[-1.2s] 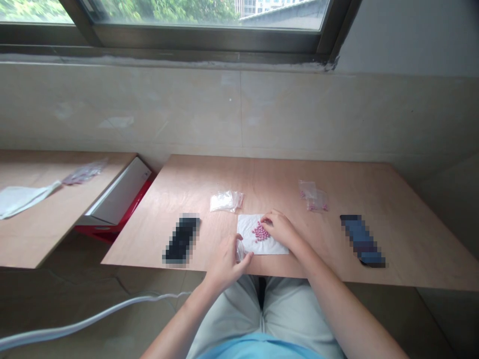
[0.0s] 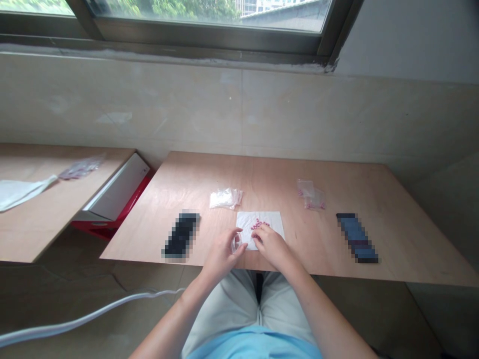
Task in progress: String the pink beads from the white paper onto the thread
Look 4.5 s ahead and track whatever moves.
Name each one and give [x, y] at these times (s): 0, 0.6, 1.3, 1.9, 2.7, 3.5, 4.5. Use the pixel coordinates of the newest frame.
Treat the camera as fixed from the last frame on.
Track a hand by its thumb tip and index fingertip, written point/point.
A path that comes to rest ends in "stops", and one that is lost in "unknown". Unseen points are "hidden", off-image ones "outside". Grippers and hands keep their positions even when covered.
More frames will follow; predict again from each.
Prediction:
left hand: [245, 244]/[243, 233] [241, 240]/[239, 234] [242, 241]/[240, 235] [240, 239]/[239, 234] [241, 241]/[239, 234] [239, 235]/[240, 230] [239, 235]/[239, 234]
right hand: [256, 238]/[251, 238] [264, 219]/[263, 222] [260, 217]/[261, 220] [241, 228]/[239, 230] [259, 215]/[259, 218] [254, 227]/[252, 228] [236, 261]/[234, 261]

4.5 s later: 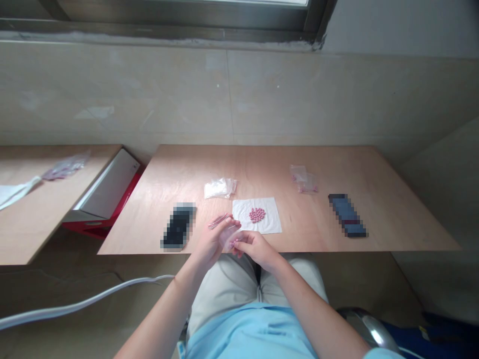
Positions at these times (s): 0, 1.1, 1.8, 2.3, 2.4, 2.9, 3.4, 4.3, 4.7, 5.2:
left hand: [234, 219]/[234, 219] [232, 218]/[231, 217] [230, 219]/[231, 217] [232, 219]/[232, 218] [232, 219]/[231, 218] [231, 220]/[230, 219] [246, 235]/[242, 231] [242, 232]/[241, 224] [231, 220]/[232, 216] [232, 219]/[231, 217]
right hand: [233, 244]/[231, 245] [228, 246]/[228, 247] [226, 252]/[227, 255] [227, 254]/[227, 257] [227, 254]/[227, 257] [228, 255]/[227, 256] [267, 220]/[265, 220] [248, 220]/[244, 223] [245, 239]/[238, 239] [236, 248]/[231, 248]

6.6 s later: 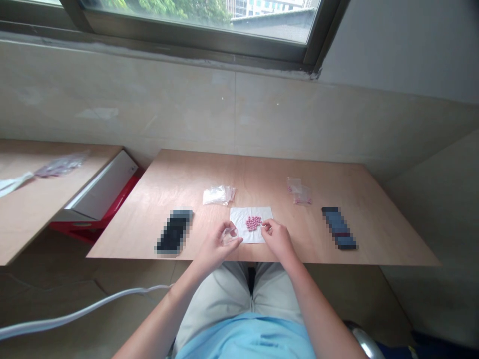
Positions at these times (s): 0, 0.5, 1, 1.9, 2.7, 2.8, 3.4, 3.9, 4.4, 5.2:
small clear zip bag: [228, 236] [230, 240] [230, 235] [244, 236] [244, 242] [244, 243] [245, 243] [245, 243] [246, 242] [245, 238]
left hand: [241, 238]/[236, 232] [241, 242]/[238, 235] [241, 236]/[244, 230] [234, 233]/[236, 232] [241, 238]/[242, 241] [242, 240]/[243, 242] [243, 241]/[244, 243] [243, 241]/[243, 243] [243, 239]/[244, 241] [236, 234]/[238, 236]
right hand: [264, 229]/[261, 227] [262, 223]/[261, 225] [249, 229]/[246, 230] [256, 232]/[254, 234] [249, 241]/[248, 239] [248, 241]/[247, 240] [248, 241]/[248, 243] [248, 241]/[247, 243] [251, 240]/[249, 241] [257, 235]/[256, 238]

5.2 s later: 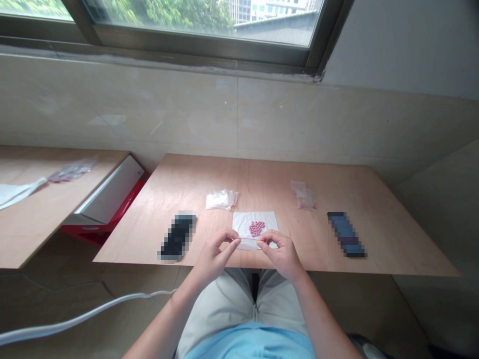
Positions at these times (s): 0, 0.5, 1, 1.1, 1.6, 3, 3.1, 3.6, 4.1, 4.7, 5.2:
small clear zip bag: [249, 244] [243, 240] [299, 186] [300, 192] stops
small clear zip bag: hidden hidden hidden hidden hidden [247, 257] [246, 253] [235, 248] [239, 240] stops
left hand: [239, 241]/[240, 243] [231, 231]/[231, 234] [237, 236]/[239, 228] [237, 237]/[239, 232] [234, 228]/[235, 225] [253, 264]/[255, 248] [250, 259]/[252, 245] [240, 254]/[241, 240] [243, 248]/[243, 233] [241, 247]/[241, 232] [240, 246]/[239, 229]
right hand: [260, 242]/[259, 245] [262, 241]/[262, 233] [304, 190]/[302, 190] [307, 196]/[312, 193] [295, 230]/[291, 229] [277, 254]/[271, 252] [275, 249]/[270, 247] [265, 227]/[264, 226] [256, 228]/[254, 232] [267, 222]/[265, 223] [265, 223]/[261, 224]

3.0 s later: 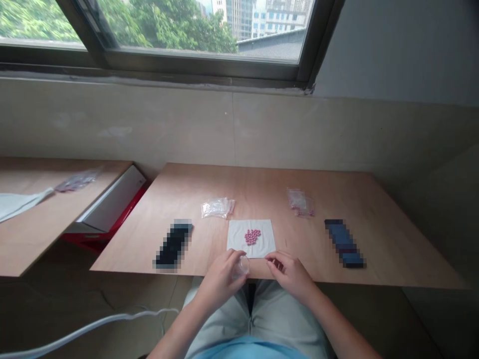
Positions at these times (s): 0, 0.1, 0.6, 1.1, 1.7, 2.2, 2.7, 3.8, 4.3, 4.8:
small clear zip bag: [240, 267] [239, 263] [229, 257] [233, 249] [231, 249] [230, 248] [229, 248] [229, 245] [229, 247] [225, 244]
left hand: [246, 274]/[249, 258] [243, 269]/[246, 255] [233, 264]/[235, 250] [237, 257]/[238, 242] [235, 257]/[236, 241] [234, 255]/[234, 238] [233, 255]/[233, 237] [232, 253]/[232, 235] [233, 251]/[234, 236] [232, 247]/[231, 232]
right hand: [271, 264]/[265, 262] [269, 258]/[264, 257] [261, 236]/[261, 235] [250, 237]/[248, 241] [262, 231]/[261, 232] [260, 232]/[257, 232] [261, 232]/[255, 230] [265, 231]/[260, 228] [264, 221]/[263, 224] [255, 233]/[251, 235]

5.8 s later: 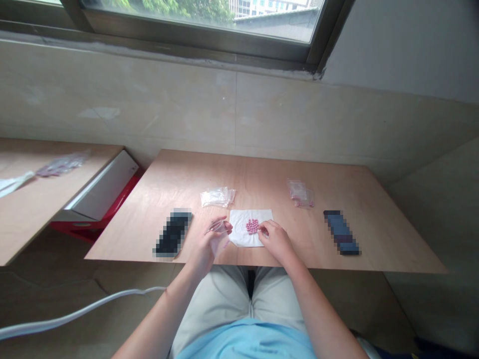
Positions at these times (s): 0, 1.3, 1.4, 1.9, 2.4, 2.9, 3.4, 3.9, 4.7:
small clear zip bag: [219, 235] [220, 235] [218, 233] [219, 235] [220, 234] [218, 232] [222, 236] [231, 243] [252, 254]
left hand: [221, 233]/[225, 219] [232, 234]/[232, 224] [228, 230]/[230, 220] [232, 234]/[232, 225] [234, 235]/[233, 225] [230, 233]/[229, 225] [237, 237]/[236, 229] [240, 242]/[239, 242] [251, 258]/[253, 262]
right hand: [263, 232]/[258, 230] [256, 220]/[252, 220] [261, 224]/[258, 225] [259, 229]/[258, 231] [250, 223]/[245, 225] [248, 239]/[245, 240] [245, 224]/[241, 225] [245, 241]/[241, 238] [258, 257]/[256, 260]

